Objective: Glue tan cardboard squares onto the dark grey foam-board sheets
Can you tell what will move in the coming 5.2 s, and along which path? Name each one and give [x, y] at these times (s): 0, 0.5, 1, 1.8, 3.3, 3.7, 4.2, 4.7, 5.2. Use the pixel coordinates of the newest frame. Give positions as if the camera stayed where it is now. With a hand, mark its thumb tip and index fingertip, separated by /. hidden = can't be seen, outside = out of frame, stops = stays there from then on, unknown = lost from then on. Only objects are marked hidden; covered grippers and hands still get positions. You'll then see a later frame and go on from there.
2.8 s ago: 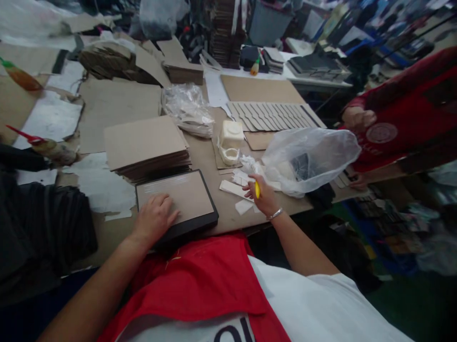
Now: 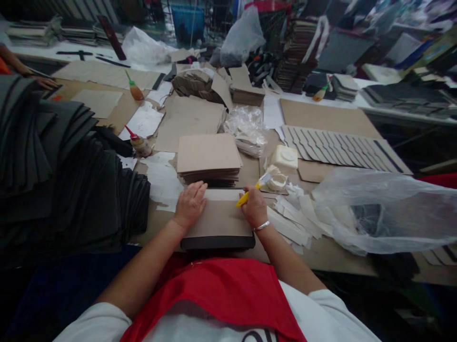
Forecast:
yellow-handled glue brush: [249, 194] [249, 201] [231, 212] [256, 210] [269, 182] [257, 181] [276, 202] [256, 207] [254, 208]
pale paper strip: [223, 195] [184, 223] [184, 223] hidden hidden hidden hidden hidden hidden
dark grey foam sheet: [9, 109] [9, 109] outside [218, 212] [221, 240] stops
tan cardboard square: [208, 152] [208, 152] [208, 152] [208, 152] [210, 149] [194, 123] [224, 199] [217, 213] [216, 212]
right hand: [241, 195]/[240, 188] [236, 206]/[240, 193] [207, 221]/[210, 207] [249, 212]/[255, 206] [259, 183]/[253, 175] [247, 180]/[248, 178] [262, 202]/[266, 199] [247, 210]/[248, 208] [247, 210]/[247, 207]

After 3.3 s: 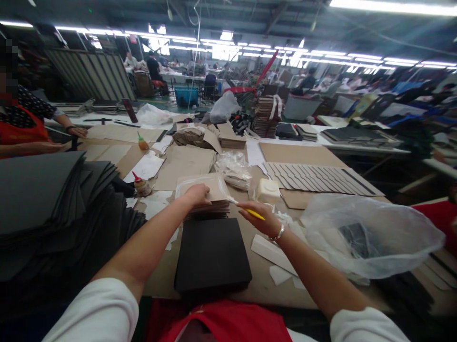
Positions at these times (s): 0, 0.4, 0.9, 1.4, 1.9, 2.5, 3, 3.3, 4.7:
yellow-handled glue brush: [249, 211] [240, 211] [259, 229] [246, 237] [245, 238] [244, 237] [241, 237] [243, 220] [268, 269]
tan cardboard square: [203, 187] [189, 172] [215, 231] [210, 245] stops
left hand: [209, 204]/[207, 196] [186, 188]/[184, 191] [179, 233]/[182, 236] [183, 250]/[178, 261] [186, 251]/[180, 262] [185, 250]/[178, 260] [183, 253]/[176, 259] [189, 257]/[196, 252] [220, 267]/[221, 258]
right hand: [242, 213]/[237, 207] [232, 210]/[233, 209] [248, 230]/[251, 227] [238, 240]/[239, 239] [238, 241]/[238, 238] [237, 243]/[237, 239] [235, 244]/[236, 238] [236, 215]/[234, 215] [267, 270]/[263, 264]

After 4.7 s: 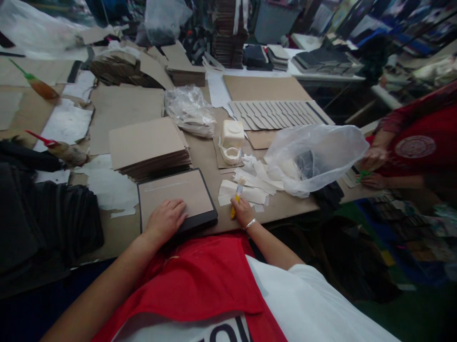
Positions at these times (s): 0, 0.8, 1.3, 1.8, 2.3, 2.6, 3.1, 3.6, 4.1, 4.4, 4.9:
yellow-handled glue brush: [235, 203] [242, 197] [215, 176] [198, 166] [197, 166] [200, 167] [229, 168] [261, 170] [156, 162] [110, 177] [123, 184]
pale paper strip: [227, 197] [225, 192] [192, 205] [163, 179] [164, 180] [166, 179] [158, 182] stops
left hand: [185, 213]/[186, 206] [194, 209]/[192, 191] [200, 202]/[199, 204] [142, 185]/[140, 193] [144, 185]/[140, 192] [144, 186]/[136, 190] [145, 189]/[138, 186] [203, 196]/[196, 179] unknown
right hand: [234, 205]/[231, 201] [231, 195]/[234, 191] [199, 183]/[206, 173] [189, 169]/[192, 166] [189, 171]/[190, 165] [194, 170]/[195, 166] [223, 168]/[224, 165] [246, 175]/[250, 168] [140, 178]/[138, 160] [87, 194]/[79, 177] [92, 201]/[110, 183]

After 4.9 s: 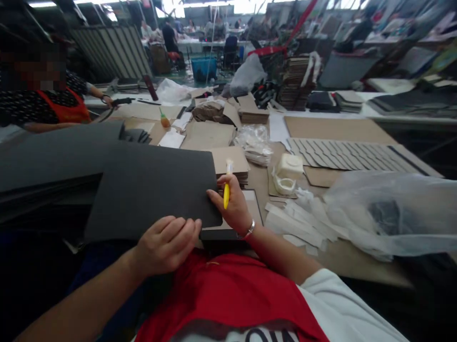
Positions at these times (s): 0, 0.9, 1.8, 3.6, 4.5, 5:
yellow-handled glue brush: [227, 187] hidden [249, 143] [247, 161] [269, 211] [266, 208]
dark grey foam sheet: [156, 190] [235, 236] stops
tan cardboard square: [230, 159] [230, 159] [230, 159] [179, 103] [232, 210] [231, 208]
left hand: [185, 233]/[202, 229] [238, 200]/[237, 186] [230, 174]/[229, 168] [180, 129]/[175, 126] [207, 209]/[204, 218] [207, 207]/[203, 216]

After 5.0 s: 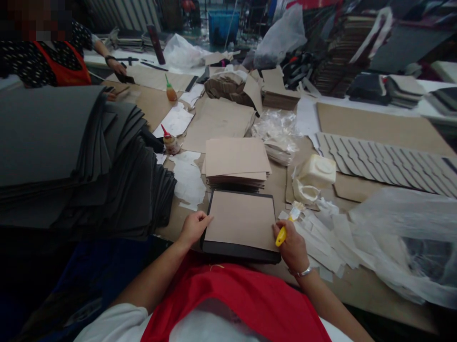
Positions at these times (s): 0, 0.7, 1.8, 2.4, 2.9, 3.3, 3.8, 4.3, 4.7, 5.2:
yellow-handled glue brush: [286, 228] [284, 226] [270, 203] [328, 218] [303, 228] [313, 239] [283, 203] [277, 196] [282, 197] [286, 218]
pale paper strip: hidden hidden hidden [306, 234] [293, 227] [283, 230] [245, 207] [242, 198] [242, 201] [236, 218]
left hand: [212, 215]/[206, 225] [215, 216]/[208, 225] [219, 222]/[225, 220] [235, 233]/[226, 224] [238, 235]/[233, 220] [284, 243]/[274, 207] [221, 202]/[220, 207] [221, 193]/[215, 200] [221, 196]/[215, 185] [191, 240]/[191, 221]
right hand: [275, 226]/[276, 225] [276, 225]/[276, 225] [271, 196]/[260, 197] [328, 215]/[317, 210] [300, 232]/[296, 228] [298, 240]/[297, 234] [269, 206]/[274, 200] [265, 199]/[268, 194] [267, 201]/[271, 193] [271, 216]/[275, 207]

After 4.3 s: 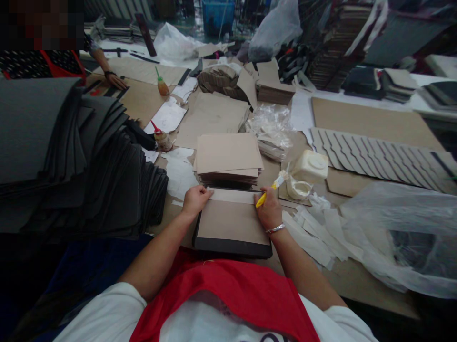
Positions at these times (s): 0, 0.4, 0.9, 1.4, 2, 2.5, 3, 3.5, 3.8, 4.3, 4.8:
yellow-handled glue brush: [268, 193] [273, 194] [276, 215] [252, 221] [255, 226] [288, 225] [232, 202] [252, 195] [278, 233] [244, 131] [264, 125]
pale paper strip: [233, 196] [232, 198] [221, 217] [221, 217] hidden hidden hidden hidden hidden hidden hidden
dark grey foam sheet: [32, 123] [32, 123] [32, 123] [33, 135] [172, 200] [234, 225] stops
left hand: [213, 190]/[207, 197] [212, 193]/[206, 183] [177, 240]/[177, 220] outside [204, 302]/[214, 291] [227, 265]/[232, 242] [237, 259]/[243, 243] [237, 257]/[243, 243] [237, 260]/[244, 246] [245, 182]/[244, 162] [239, 176]/[240, 166]
right hand: [256, 195]/[260, 190] [258, 198]/[263, 189] [262, 212]/[266, 203] [224, 228]/[232, 218] [230, 231]/[241, 222] [278, 223]/[283, 213] [223, 197]/[223, 203] [248, 188]/[248, 194] [272, 238]/[267, 232] [239, 123]/[238, 134] [260, 118]/[256, 125]

